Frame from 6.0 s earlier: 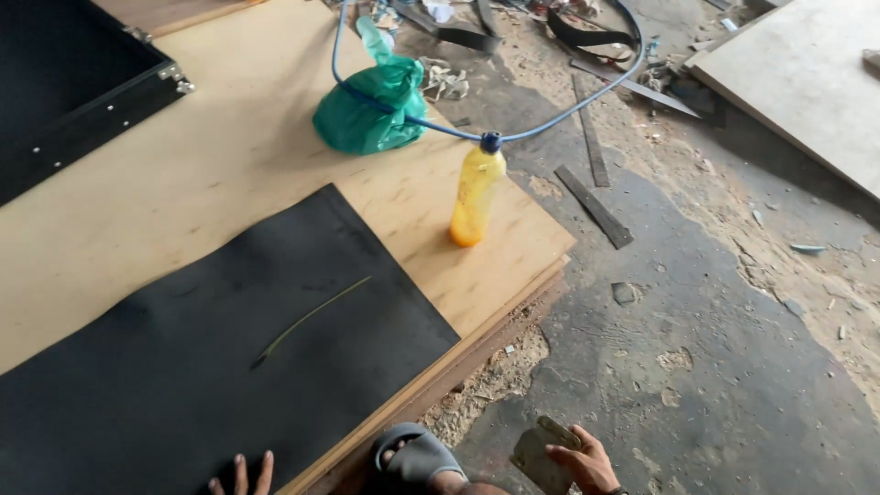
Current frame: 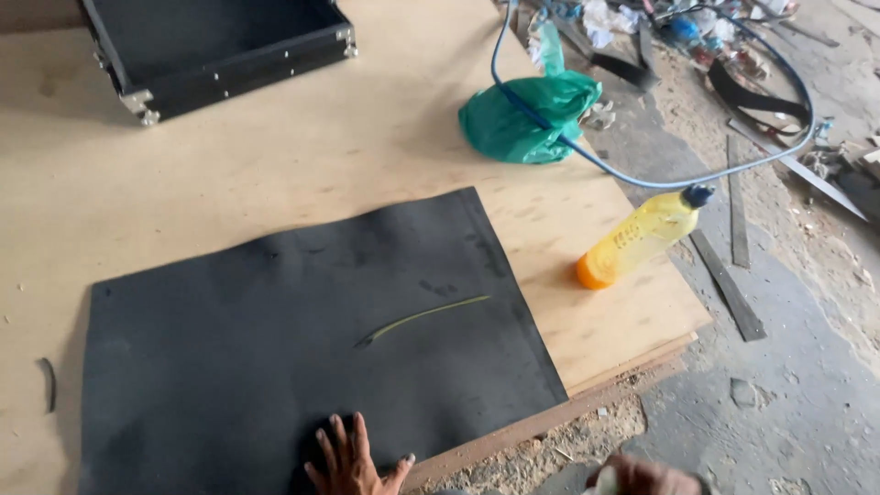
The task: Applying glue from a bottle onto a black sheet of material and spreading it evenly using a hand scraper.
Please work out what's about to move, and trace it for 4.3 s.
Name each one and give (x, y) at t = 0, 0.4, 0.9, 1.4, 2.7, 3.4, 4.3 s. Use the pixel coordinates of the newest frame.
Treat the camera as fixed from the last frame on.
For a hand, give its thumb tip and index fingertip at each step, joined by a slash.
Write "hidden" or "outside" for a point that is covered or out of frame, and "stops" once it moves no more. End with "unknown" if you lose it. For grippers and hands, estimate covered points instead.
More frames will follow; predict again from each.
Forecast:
flat glue-stained hand scraper: hidden (475, 291) (485, 313) (493, 253) (494, 262) (498, 267) (501, 267)
left hand: (412, 463)/(359, 415) (417, 449)/(357, 404) (418, 453)/(358, 406) (413, 446)/(355, 408) (417, 455)/(356, 407) (434, 448)/(383, 396) (484, 430)/(458, 373)

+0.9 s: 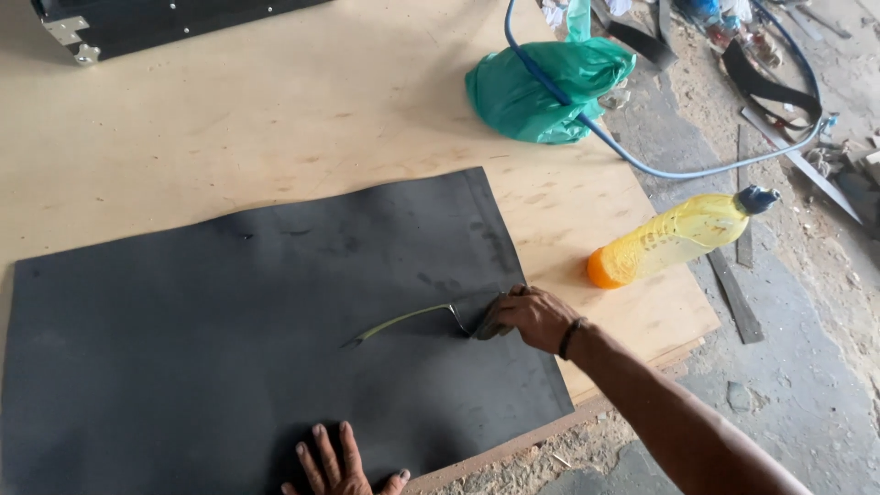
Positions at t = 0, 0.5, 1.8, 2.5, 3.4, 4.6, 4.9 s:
flat glue-stained hand scraper: (490, 320) (499, 251) (499, 260) (503, 266) (506, 266) (510, 282) (515, 293)
left hand: (409, 472)/(342, 423) (404, 468)/(339, 426) (408, 477)/(340, 427) (428, 472)/(373, 416) (484, 451)/(459, 390) stops
right hand: (515, 309)/(495, 319) (519, 243)/(506, 249) (519, 252)/(506, 254) (524, 258)/(514, 261) (529, 260)/(516, 260) (534, 280)/(523, 280) (536, 291)/(526, 291)

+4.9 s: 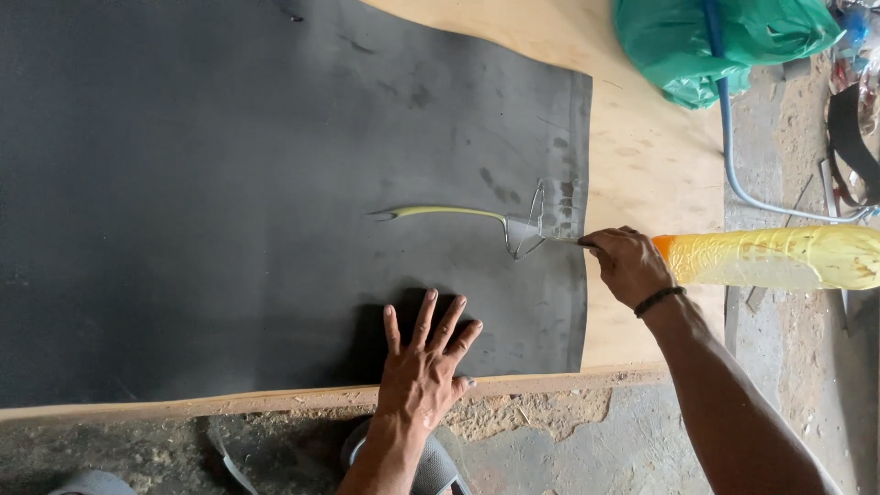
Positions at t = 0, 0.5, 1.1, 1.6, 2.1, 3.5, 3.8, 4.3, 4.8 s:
flat glue-stained hand scraper: (568, 241) (563, 272) (562, 300) (560, 304) (557, 349) (571, 271) (542, 170) (535, 224) (536, 266)
right hand: (593, 248)/(581, 243) (588, 279)/(578, 275) (589, 307)/(572, 301) (592, 315)/(571, 307) (588, 361)/(565, 352) (606, 282)/(591, 273) (577, 178)/(558, 172) (567, 232)/(550, 226) (572, 278)/(547, 275)

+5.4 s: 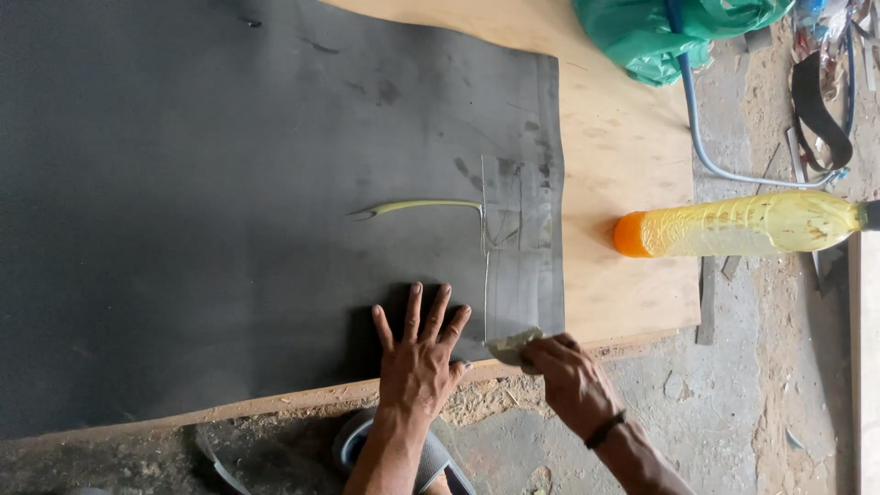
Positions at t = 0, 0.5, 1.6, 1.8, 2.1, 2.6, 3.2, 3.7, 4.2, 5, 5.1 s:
flat glue-stained hand scraper: (516, 349) (502, 187) (470, 255) (470, 258) (470, 285) (471, 340) (481, 293) (417, 151) (421, 265) (439, 325) (443, 345)
left hand: (467, 368)/(467, 306) (430, 342)/(413, 279) (433, 357)/(407, 291) (430, 376)/(413, 302) (429, 373)/(414, 303) (431, 373)/(414, 306) (412, 375)/(376, 297) (404, 375)/(373, 296) (406, 375)/(371, 297) (405, 382)/(371, 294) (402, 383)/(370, 295)
right hand: (542, 359)/(524, 354) (533, 197)/(513, 190) (509, 264)/(482, 259) (510, 271)/(482, 266) (510, 288)/(484, 287) (494, 347)/(479, 347) (504, 297)/(479, 290) (459, 158)/(437, 157) (455, 262)/(417, 255) (470, 324)/(439, 323) (469, 348)/(453, 345)

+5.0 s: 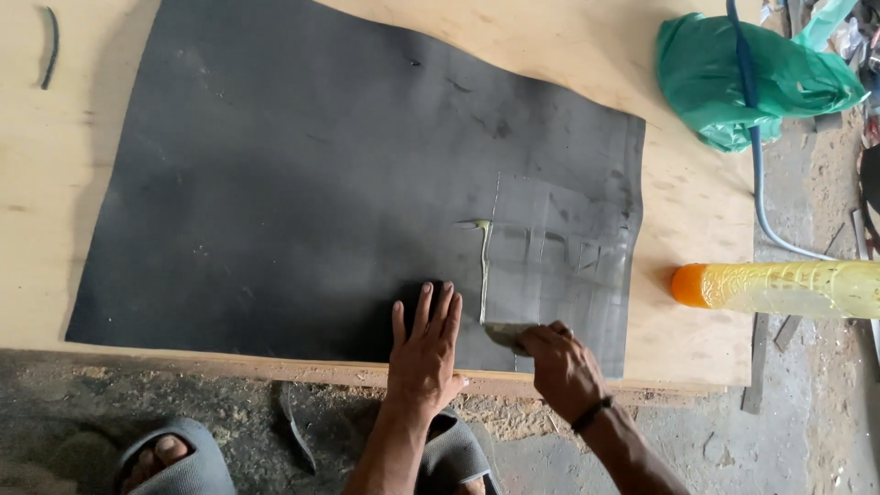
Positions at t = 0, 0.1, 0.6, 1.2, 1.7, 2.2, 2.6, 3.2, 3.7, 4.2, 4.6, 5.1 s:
flat glue-stained hand scraper: (509, 336) (508, 355) (519, 309) (510, 195) (509, 238) (505, 299) (495, 381) (514, 338) (329, 195) (197, 121) (197, 125) (200, 154)
left hand: (465, 384)/(458, 295) (463, 385)/(457, 296) (457, 384)/(441, 297) (481, 394)/(462, 306) (477, 389)/(463, 307) (460, 389)/(449, 308) (452, 392)/(447, 306) (430, 386)/(429, 307) (240, 396)/(234, 297) (277, 383)/(212, 299) (279, 377)/(211, 293) (278, 371)/(223, 287)
right hand: (537, 339)/(510, 333) (532, 361)/(517, 356) (561, 315)/(535, 309) (555, 210)/(525, 197) (550, 253)/(520, 244) (540, 313)/(515, 309) (510, 395)/(504, 389) (556, 350)/(534, 340) (359, 196)/(344, 184) (215, 115)/(217, 119) (225, 125)/(233, 135) (224, 153)/(217, 151)

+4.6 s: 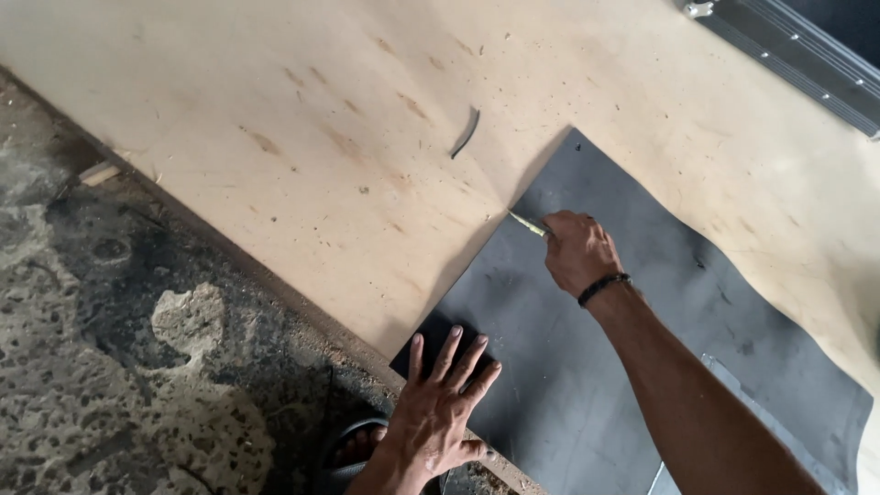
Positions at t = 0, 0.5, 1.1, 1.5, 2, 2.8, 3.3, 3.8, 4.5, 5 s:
flat glue-stained hand scraper: (531, 226) (522, 246) (515, 258) (493, 286) (482, 305) (447, 349) (430, 366) (400, 401) (578, 240) (552, 282)
left hand: (487, 454)/(500, 362) (495, 449)/(503, 360) (498, 442)/(513, 376) (498, 443)/(511, 377) (489, 446)/(517, 402) (449, 397)/(410, 376) (464, 419)/(468, 436) (475, 438)/(472, 448) (515, 483)/(508, 461) (503, 490)/(521, 451)
right hand: (554, 236)/(552, 244) (546, 256)/(534, 249) (540, 269)/(529, 267) (524, 303)/(503, 294) (506, 318)/(492, 307) (474, 363)/(457, 355) (455, 385)/(435, 375) (427, 426)/(405, 403) (600, 252)/(595, 244) (578, 299)/(570, 290)

